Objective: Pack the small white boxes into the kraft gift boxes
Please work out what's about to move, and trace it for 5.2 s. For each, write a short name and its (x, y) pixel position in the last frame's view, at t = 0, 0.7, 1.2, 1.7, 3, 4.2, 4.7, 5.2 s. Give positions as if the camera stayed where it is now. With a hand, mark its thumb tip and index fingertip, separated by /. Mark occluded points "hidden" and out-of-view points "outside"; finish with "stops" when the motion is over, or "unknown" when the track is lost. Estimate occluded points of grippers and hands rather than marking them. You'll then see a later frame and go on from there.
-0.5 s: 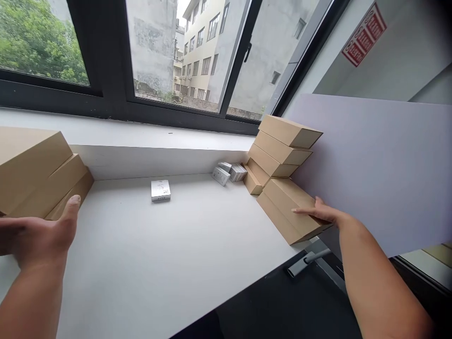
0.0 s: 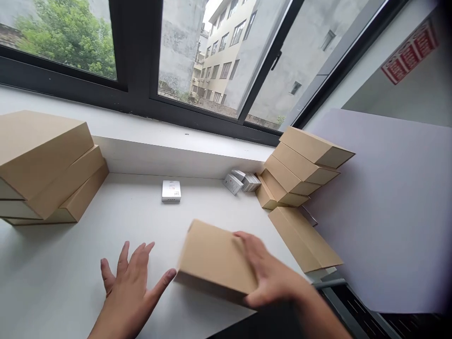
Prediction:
kraft gift box with hinged lid: (218, 260) (171, 269) (165, 262) (177, 255) hidden (207, 263) stops
small white box: (171, 191) (171, 191) (171, 191) (171, 191) hidden (178, 188) (173, 182) (173, 182)
small white box: (233, 184) (233, 184) (233, 184) (233, 184) (234, 184) (218, 210) (223, 208) (216, 213)
left hand: (166, 270)/(152, 252) (116, 260)/(114, 290) (129, 248)/(139, 240) (137, 321)/(140, 312) unknown
right hand: (252, 297)/(236, 236) (202, 227)/(206, 232) (191, 234)/(190, 224) (249, 199)/(244, 200) (234, 187)/(240, 182) (225, 216)/(228, 213) (228, 215)/(234, 214) (219, 224)/(216, 206)

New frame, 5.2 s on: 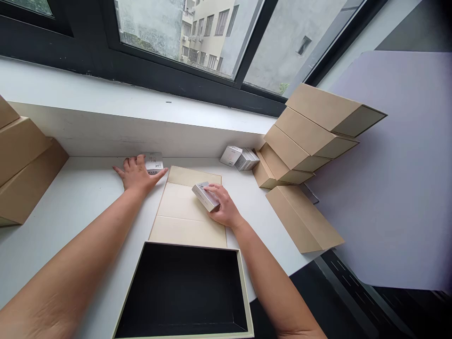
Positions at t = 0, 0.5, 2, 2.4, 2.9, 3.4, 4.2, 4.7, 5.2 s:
small white box: (153, 164) (157, 171) (192, 290) (206, 278) stops
small white box: (206, 197) (205, 199) (197, 283) (214, 278) stops
small white box: (230, 155) (230, 155) (230, 155) (230, 155) (228, 152) (166, 183) (156, 180) (160, 180) (161, 179)
small white box: hidden hidden hidden hidden hidden (232, 156) (232, 156) (231, 158) (188, 171)
left hand: (166, 168)/(146, 160) (159, 183)/(143, 167) (174, 201)/(169, 184) (176, 207)/(171, 188) (172, 196)/(170, 188) (169, 191)/(170, 183) (161, 180)/(158, 176) (161, 179)/(158, 176) (158, 182)/(163, 175)
right hand: (208, 210)/(205, 190) (208, 213)/(208, 190) (186, 319)/(182, 282) (246, 159)/(246, 159) (223, 152)/(233, 154) (177, 170)/(173, 173) (209, 166)/(210, 157) (235, 167)/(235, 159) (205, 167)/(204, 168)

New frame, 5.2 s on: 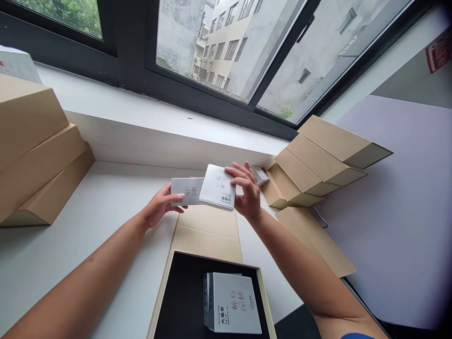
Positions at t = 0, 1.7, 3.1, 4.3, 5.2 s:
small white box: (186, 191) (212, 217) (212, 304) (189, 312) (190, 315)
small white box: (218, 187) (236, 235) (220, 315) (195, 317) (193, 317)
small white box: hidden (191, 192) (191, 192) (191, 192) (173, 193)
right hand: (230, 184)/(229, 185) (207, 250)/(219, 200) (227, 310)/(221, 293) (216, 314)/(217, 305) (185, 224)/(175, 202)

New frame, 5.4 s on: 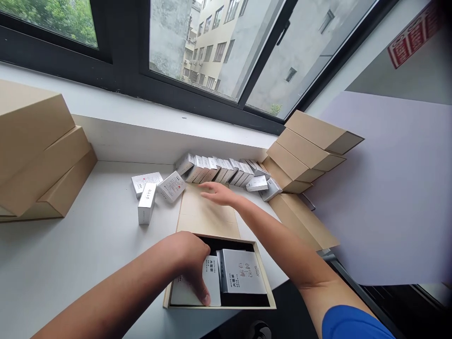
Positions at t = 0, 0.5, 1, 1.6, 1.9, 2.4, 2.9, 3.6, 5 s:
kraft gift box with hinged lid: (215, 252) (215, 252) (215, 252) (216, 258) (216, 257) (218, 266) (222, 258) (214, 267) (35, 3)
small white box: (198, 282) (197, 284) (199, 285) (196, 294) (197, 294) (194, 291) (198, 260) hidden hidden
small white box: (199, 281) (199, 283) (200, 284) (198, 293) (198, 293) (195, 290) (199, 259) hidden hidden
small white box: (172, 186) (157, 182) (135, 169) stops
bunch of small white boxes: (198, 169) (198, 169) (198, 169) (188, 165) (179, 164) stops
left hand: (203, 307)/(202, 269) (208, 311)/(200, 273) (210, 308)/(198, 273) (208, 316)/(199, 282) (207, 316)/(201, 279) (203, 319)/(207, 270) (202, 244)/(173, 238) (157, 291)/(177, 212) unknown
right hand: (200, 196)/(196, 188) (164, 213)/(164, 192) (188, 192)/(191, 190) (187, 177)/(191, 180) (186, 188)/(190, 177) (201, 182)/(206, 181) (219, 187)/(230, 193) outside/(216, 292) (45, 34)/outside

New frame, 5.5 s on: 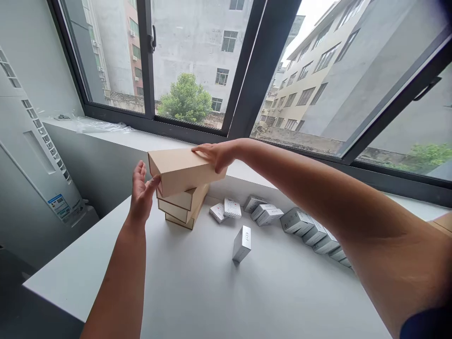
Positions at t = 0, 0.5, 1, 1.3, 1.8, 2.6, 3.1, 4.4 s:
kraft gift box with hinged lid: (185, 169) (177, 164) (177, 157) stops
small white box: (232, 208) (232, 208) (235, 207) (237, 201) (297, 241) (334, 261) (301, 264) (313, 271)
small white box: (218, 213) (218, 213) (218, 213) (220, 211) (217, 210) (300, 295) (284, 289) (310, 275)
left hand: (158, 176)/(140, 161) (179, 183)/(151, 172) (228, 238)/(231, 243) (222, 232)/(217, 215) (226, 214)/(215, 203) (332, 305)/(286, 250) (284, 267)/(268, 262) (305, 298)/(280, 259)
right hand: (218, 171)/(192, 149) (225, 171)/(225, 156) (221, 208)/(232, 199) (241, 205)/(242, 205) (315, 248)/(300, 245) (346, 277)/(340, 269) (321, 271)/(311, 276) (310, 282)/(327, 265)

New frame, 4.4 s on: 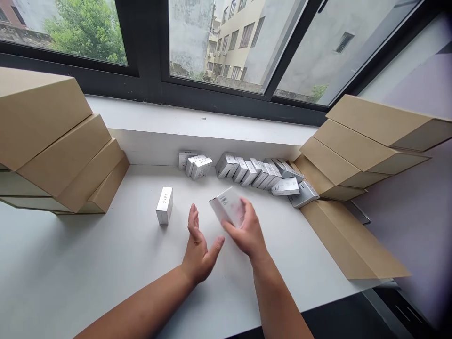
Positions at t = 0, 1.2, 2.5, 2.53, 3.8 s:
bunch of small white boxes: (198, 167) (199, 170) (198, 250) (199, 252) (188, 266)
left hand: (218, 235)/(198, 210) (220, 249)/(213, 222) (223, 271)/(191, 246) (223, 273)/(191, 247) (198, 261)/(177, 226)
right hand: (225, 218)/(240, 197) (213, 174)/(203, 169) (263, 263)/(283, 226) (250, 267)/(272, 227) (229, 224)/(240, 204)

